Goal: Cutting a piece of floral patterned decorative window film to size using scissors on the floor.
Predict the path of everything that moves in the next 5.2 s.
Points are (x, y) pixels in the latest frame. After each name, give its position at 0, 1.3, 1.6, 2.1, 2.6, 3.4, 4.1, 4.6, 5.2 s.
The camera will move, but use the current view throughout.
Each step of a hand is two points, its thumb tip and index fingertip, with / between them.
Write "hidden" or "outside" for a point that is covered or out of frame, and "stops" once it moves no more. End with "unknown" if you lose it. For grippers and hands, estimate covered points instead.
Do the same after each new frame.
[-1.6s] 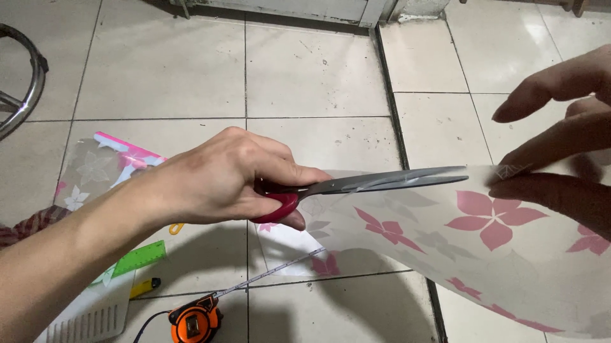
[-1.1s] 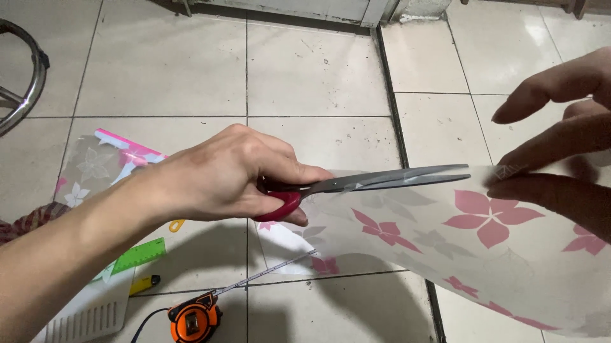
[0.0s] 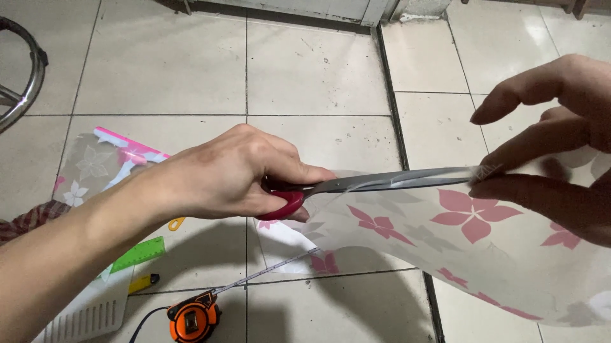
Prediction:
red-handled scissors: (350, 184) (357, 186) (353, 185) (351, 182) (354, 182) (362, 181) stops
frosted window film sheet with pink flowers: (468, 235) (460, 235) (457, 234) (451, 230) (451, 230) (449, 229) (443, 225) stops
left hand: (297, 209)/(337, 183) (306, 206)/(344, 183) (303, 207)/(341, 183) (298, 204)/(338, 182) (304, 207)/(338, 181) (307, 203)/(346, 181) (310, 207)/(344, 183) stops
right hand: (483, 188)/(497, 102) (493, 191)/(497, 101) (491, 189)/(496, 98) (498, 184)/(511, 93) (500, 184)/(510, 87) (494, 182)/(501, 90) (504, 183)/(505, 126) (501, 176)/(517, 159) (499, 178)/(513, 165)

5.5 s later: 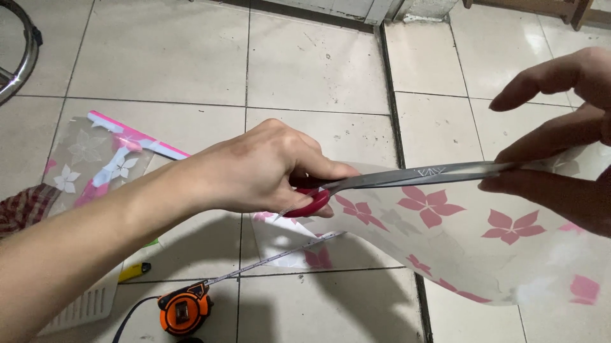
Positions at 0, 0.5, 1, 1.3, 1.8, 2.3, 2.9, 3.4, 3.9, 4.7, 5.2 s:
frosted window film sheet with pink flowers: (436, 225) (430, 221) (430, 220) (428, 217) (422, 212) (421, 207) (421, 211) (420, 207) (418, 211) (413, 205) (410, 201)
left hand: (319, 199)/(357, 179) (316, 200)/(356, 178) (317, 200)/(359, 180) (319, 198)/(355, 178) (318, 196)/(356, 176) (314, 194)/(356, 177) (318, 199)/(357, 177) (325, 203)/(361, 176) (327, 208)/(362, 183) (331, 209)/(367, 181) (327, 205)/(365, 180)
right hand: (500, 185)/(511, 102) (505, 174)/(517, 165) (505, 181)/(516, 166) (506, 183)/(514, 155) (506, 180)/(523, 170) (509, 175)/(525, 97) (503, 180)/(521, 162) (506, 179)/(510, 110) (503, 183)/(519, 90) (515, 193)/(521, 133) (507, 189)/(522, 85)

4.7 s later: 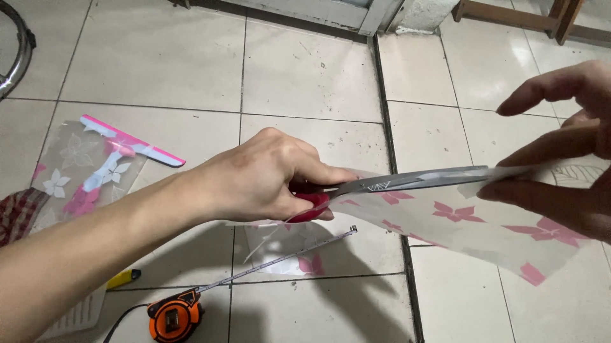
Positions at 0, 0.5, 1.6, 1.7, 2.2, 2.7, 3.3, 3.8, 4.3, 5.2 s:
red-handled scissors: (368, 185) (368, 184) (369, 181) (370, 181) (371, 175) (373, 171) (371, 169) (369, 168) (374, 169) (379, 169)
frosted window film sheet with pink flowers: (405, 208) (402, 203) (400, 202) (399, 202) (399, 200) (400, 188) (398, 197) (396, 197) (389, 195) (380, 198)
left hand: (325, 211)/(359, 183) (321, 207)/(358, 182) (321, 202)/(356, 180) (315, 202)/(358, 179) (321, 196)/(357, 176) (319, 195)/(358, 172) (321, 190)/(353, 164) (321, 187)/(349, 166) (325, 188)/(356, 167) (331, 189)/(364, 168)
right hand: (501, 196)/(506, 138) (494, 191)/(505, 92) (503, 187)/(518, 174) (500, 189)/(513, 172) (509, 181)/(560, 74) (504, 166)/(519, 151) (496, 171)/(520, 159) (489, 172)/(510, 159) (483, 173)/(502, 163) (471, 176)/(483, 166)

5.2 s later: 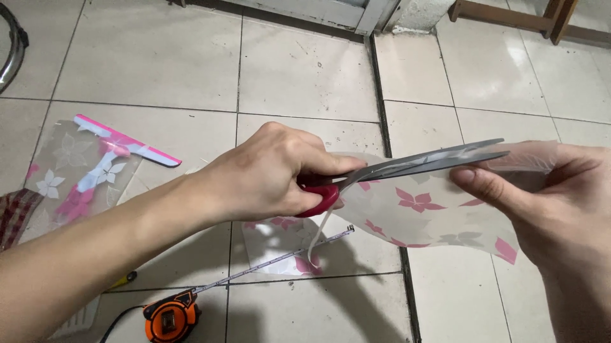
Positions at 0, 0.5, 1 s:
right hand: (466, 178)/(478, 168) (466, 175)/(480, 176) (459, 179)/(474, 183)

